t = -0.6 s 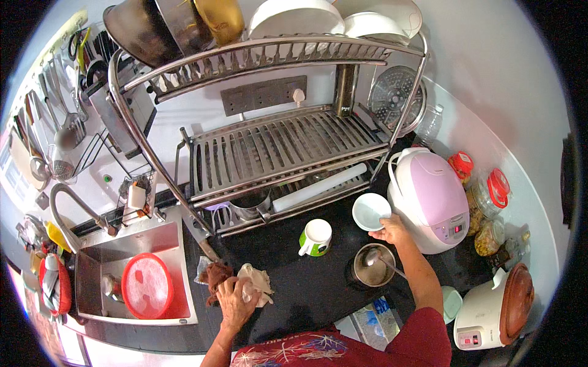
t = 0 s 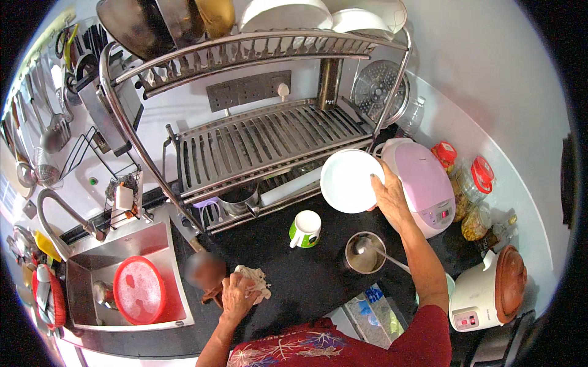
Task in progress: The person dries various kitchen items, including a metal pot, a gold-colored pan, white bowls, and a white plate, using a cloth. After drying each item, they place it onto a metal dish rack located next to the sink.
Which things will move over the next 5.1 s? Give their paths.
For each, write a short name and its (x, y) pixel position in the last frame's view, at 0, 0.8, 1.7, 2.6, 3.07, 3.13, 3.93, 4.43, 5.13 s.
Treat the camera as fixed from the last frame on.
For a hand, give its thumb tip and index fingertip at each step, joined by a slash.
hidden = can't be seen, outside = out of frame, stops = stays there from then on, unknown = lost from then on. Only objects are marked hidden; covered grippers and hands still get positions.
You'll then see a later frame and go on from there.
small white bowl: (352, 181) (326, 101) (316, 109) (310, 114) stops
beige cloth: (253, 284) (253, 283) (253, 282) (252, 280) (248, 283) (246, 285) (237, 289) (276, 281) (276, 281)
brown rag: (211, 283) (211, 283) (211, 283) (211, 283) (213, 274) (212, 274) (204, 265) (199, 272) (201, 271)
left hand: (258, 294)/(253, 285) (263, 295)/(254, 285) (263, 297)/(254, 285) (263, 292)/(254, 282) (234, 288)/(220, 270) (230, 287)/(220, 268) (208, 278)/(214, 265) (208, 292)/(191, 269) (265, 269)/(260, 251)
right hand: (373, 175)/(372, 158) (346, 106)/(332, 87) (335, 116)/(314, 102) (336, 128)/(314, 101) (265, 279)/(255, 267) (250, 289)/(242, 276) (237, 296)/(230, 288) (293, 279)/(292, 265) (325, 236)/(338, 215)

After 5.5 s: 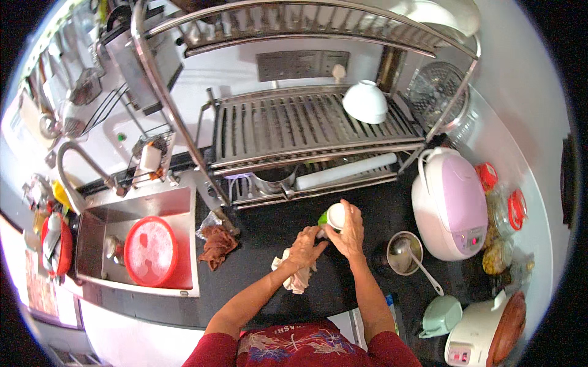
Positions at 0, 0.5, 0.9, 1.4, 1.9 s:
beige cloth: (294, 272) (294, 272) (287, 267) (195, 299) (126, 306)
green and white mug: (334, 218) (337, 217) (345, 220) stops
left hand: (326, 243)/(320, 228) (300, 248)/(298, 237) (220, 270)/(215, 265) (152, 301)/(149, 298) (119, 309)/(118, 306)
right hand: (325, 226)/(344, 200) (330, 221)/(345, 197) (292, 277)/(285, 263) (210, 309)/(195, 295) (137, 305)/(131, 303)

